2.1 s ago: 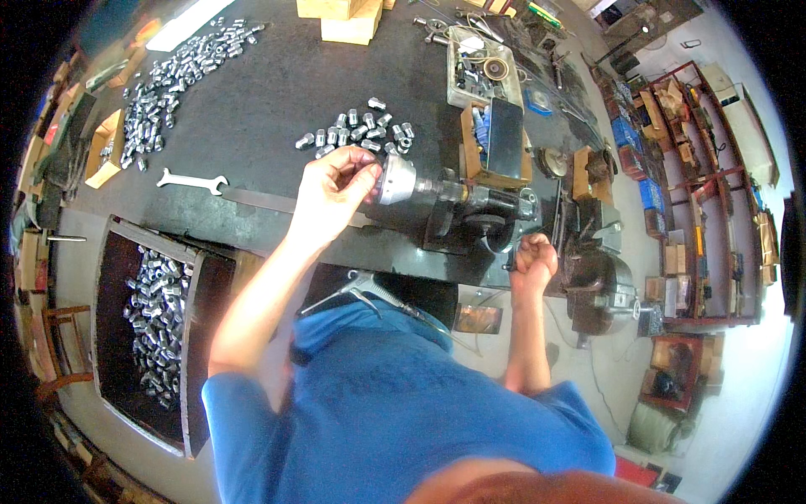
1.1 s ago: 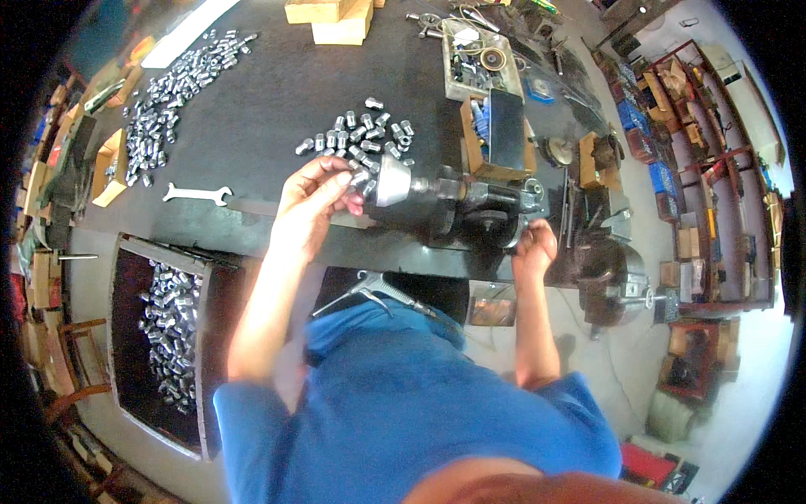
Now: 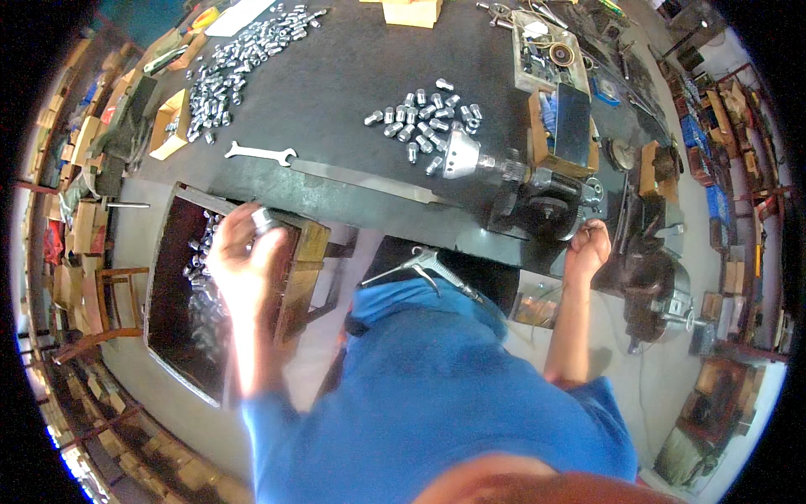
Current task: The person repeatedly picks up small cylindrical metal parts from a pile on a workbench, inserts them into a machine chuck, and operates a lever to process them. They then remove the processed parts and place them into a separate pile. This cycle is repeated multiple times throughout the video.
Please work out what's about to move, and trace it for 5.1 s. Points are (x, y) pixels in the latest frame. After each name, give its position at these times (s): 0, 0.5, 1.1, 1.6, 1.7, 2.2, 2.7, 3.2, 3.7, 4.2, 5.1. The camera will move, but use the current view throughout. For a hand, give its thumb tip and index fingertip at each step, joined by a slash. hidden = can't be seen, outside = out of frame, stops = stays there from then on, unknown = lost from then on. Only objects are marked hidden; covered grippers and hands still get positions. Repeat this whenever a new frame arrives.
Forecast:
small threaded metal fitting: (413, 152) (413, 152) (410, 157) (418, 231) (438, 241) (459, 248) (449, 227) (427, 203) (430, 212) (440, 220) (445, 222)
left hand: (276, 232)/(255, 207) (296, 184)/(290, 172) (416, 162)/(406, 158) (398, 221)/(411, 214) (411, 238)/(424, 232) (441, 255)/(445, 241) (432, 238)/(442, 226) (401, 207)/(416, 193) (395, 209)/(423, 204) (405, 225)/(429, 213) (410, 235)/(432, 209)
right hand: (600, 224)/(591, 225) (597, 228)/(591, 228) (596, 230)/(589, 229) (533, 294)/(532, 264) (476, 321)/(472, 282) (457, 303)/(451, 266) (467, 296)/(462, 261) (537, 284)/(534, 264) (481, 310)/(468, 260) (441, 282)/(435, 241) (446, 280)/(441, 247)

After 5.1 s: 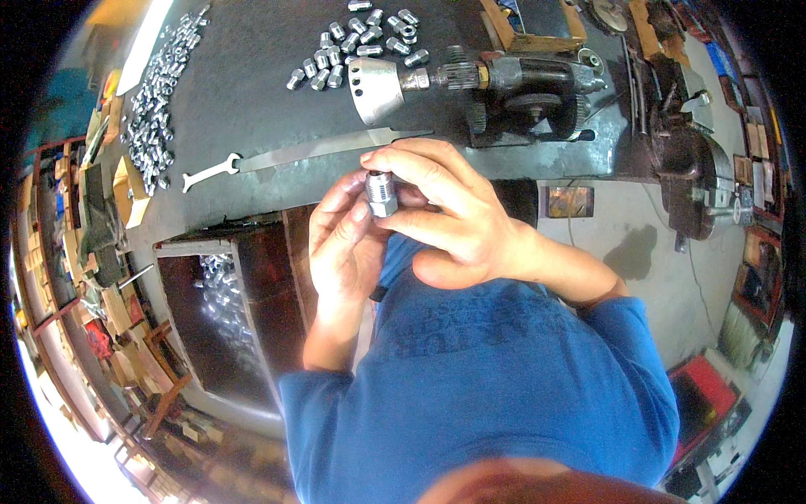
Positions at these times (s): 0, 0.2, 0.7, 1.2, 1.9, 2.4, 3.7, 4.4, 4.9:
small threaded metal fitting: (382, 193) (386, 192) (386, 198) (389, 206) (395, 203) (404, 193) (364, 177) (358, 183) (364, 185)
left hand: (356, 217)/(373, 170) (371, 220)/(366, 168) (371, 216)/(381, 173) (376, 211)/(393, 179) (375, 199)/(399, 183) (377, 183)/(403, 173) (357, 209)/(356, 152) (334, 205)/(358, 157) (331, 205)/(354, 156)
right hand: (425, 247)/(397, 216) (427, 247)/(407, 217) (454, 222)/(415, 191) (449, 224)/(416, 201) (454, 228)/(416, 200) (457, 233)/(420, 221) (432, 232)/(377, 198) (453, 238)/(405, 203) (429, 239)/(383, 210)

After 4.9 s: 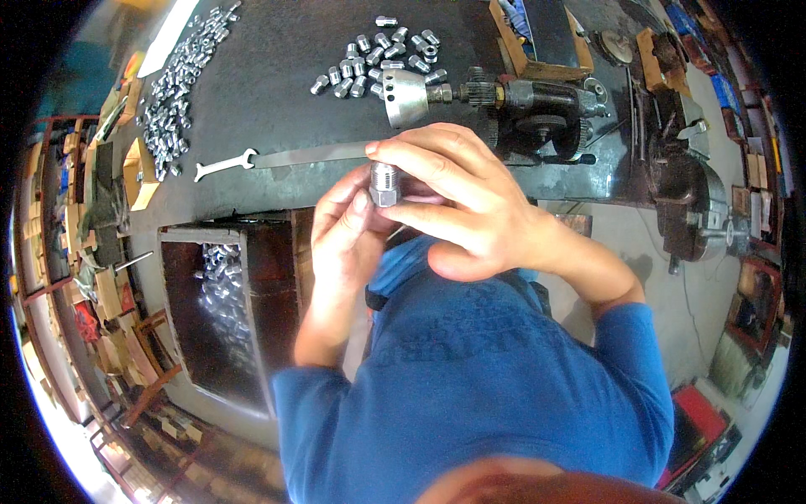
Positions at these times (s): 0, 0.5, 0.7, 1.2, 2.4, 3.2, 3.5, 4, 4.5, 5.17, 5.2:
small threaded metal fitting: (385, 183) (395, 179) (398, 176) (400, 176) (391, 203) (382, 212) (360, 191) (347, 178) (375, 104) (383, 100) (382, 100)
left hand: (353, 197)/(377, 156) (403, 199)/(381, 173) (406, 197)/(384, 177) (394, 193)/(382, 201) (351, 211)/(364, 207) (374, 233)/(356, 213) (356, 209)/(342, 188) (337, 189)/(335, 163) (359, 116)/(366, 97) (383, 113)/(387, 88) (382, 112)/(387, 88)
right hand: (439, 239)/(402, 205) (431, 219)/(429, 192) (434, 213)/(426, 184) (427, 203)/(406, 163) (439, 248)/(412, 224) (423, 263)/(396, 236) (401, 286)/(387, 262) (395, 500)/(366, 467) (603, 216)/(587, 191) (608, 139)/(601, 130) (612, 142)/(605, 133)

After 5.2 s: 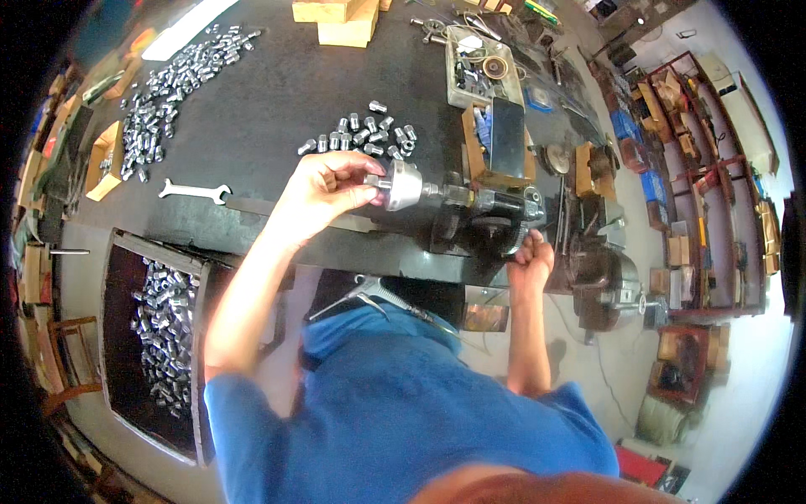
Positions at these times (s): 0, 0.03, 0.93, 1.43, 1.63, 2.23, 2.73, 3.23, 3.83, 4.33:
small threaded metal fitting: (377, 183) (376, 182) (376, 182) (379, 184) (378, 185) (379, 184) (374, 186) (206, 242) hidden hidden
small threaded metal fitting: (374, 195) (374, 195) (374, 195) (374, 195) (374, 195) (374, 195) (374, 195) (374, 195) (369, 189) (363, 227)
black machine crank handle: (525, 253) (527, 253) (563, 249) (531, 210) (528, 240) (533, 213) (556, 262) (551, 193) (528, 261) (525, 252)
left hand: (375, 194)/(382, 173) (375, 193)/(381, 173) (377, 192)/(381, 175) (381, 180)/(382, 171) (381, 175)/(381, 174) (382, 170)/(380, 175) (369, 170)/(374, 173) (195, 242)/(194, 236) (360, 197)/(363, 178) (353, 234)/(350, 207)
right hand: (537, 237)/(532, 229) (540, 240)/(535, 232) (579, 234)/(570, 232) (533, 196)/(527, 189) (532, 222)/(527, 215) (536, 199)/(529, 195) (577, 249)/(566, 243) (563, 174)/(553, 169) (546, 250)/(537, 243) (504, 300)/(501, 271)

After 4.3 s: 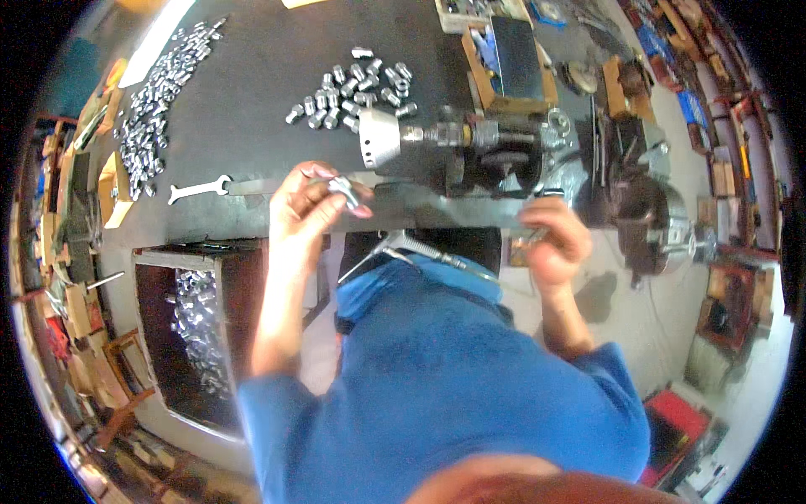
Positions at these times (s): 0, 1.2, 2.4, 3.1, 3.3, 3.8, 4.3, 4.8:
small threaded metal fitting: (344, 192) (365, 207) (357, 139) (367, 138) (366, 132) (366, 135) (357, 139) (347, 139)
black machine crank handle: (550, 193) (550, 193) (597, 188) (565, 127) (562, 167) (562, 184) (574, 109) (561, 174)
left hand: (346, 197)/(339, 168) (348, 223)/(358, 199) (357, 149)/(360, 125) (363, 129)/(369, 120) (366, 126)/(370, 119) (362, 122)/(371, 137) (350, 109)/(368, 140) (326, 118)/(345, 142)
right hand: (531, 248)/(526, 213) (488, 268)/(459, 231) (613, 172)/(606, 161) (566, 107)/(556, 102) (562, 144)/(556, 140) (571, 163)/(563, 157) (578, 91)/(569, 86) (569, 155)/(562, 152)

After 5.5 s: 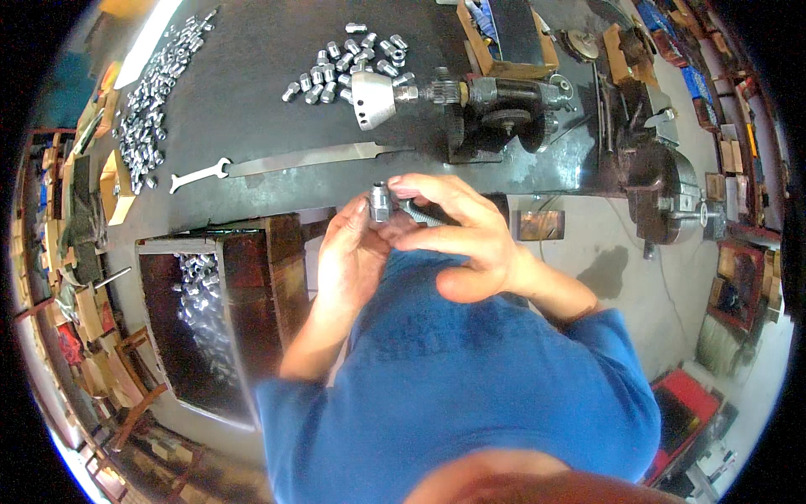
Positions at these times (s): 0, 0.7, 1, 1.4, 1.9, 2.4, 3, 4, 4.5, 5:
small threaded metal fitting: (380, 203) (400, 191) (394, 191) hidden hidden hidden hidden hidden hidden hidden
small threaded metal fitting: (290, 92) (290, 92) (290, 92) (290, 92) (284, 94) (292, 141) (316, 235) (346, 240) (344, 242) (341, 109)
metal air blow gun: (395, 216) (395, 216) (395, 216) (395, 216) (395, 216) (399, 216) (425, 236) (447, 229) (450, 227) (394, 224)
left hand: (352, 204)/(389, 197) (379, 198)/(397, 182) (380, 203)/(391, 181) (199, 298)/(183, 289) (279, 99)/(275, 85) (286, 130)/(281, 131) (321, 246)/(309, 232) (341, 246)/(345, 232) (335, 242)/(339, 236) (330, 120)/(334, 102)
right hand: (438, 281)/(410, 238) (433, 247)/(408, 212) (430, 249)/(407, 214) (439, 257)/(416, 219) (450, 254)/(424, 229) (453, 246)/(437, 223) (445, 256)/(429, 241) (461, 254)/(468, 247) (461, 246)/(471, 241) (435, 252)/(414, 223)

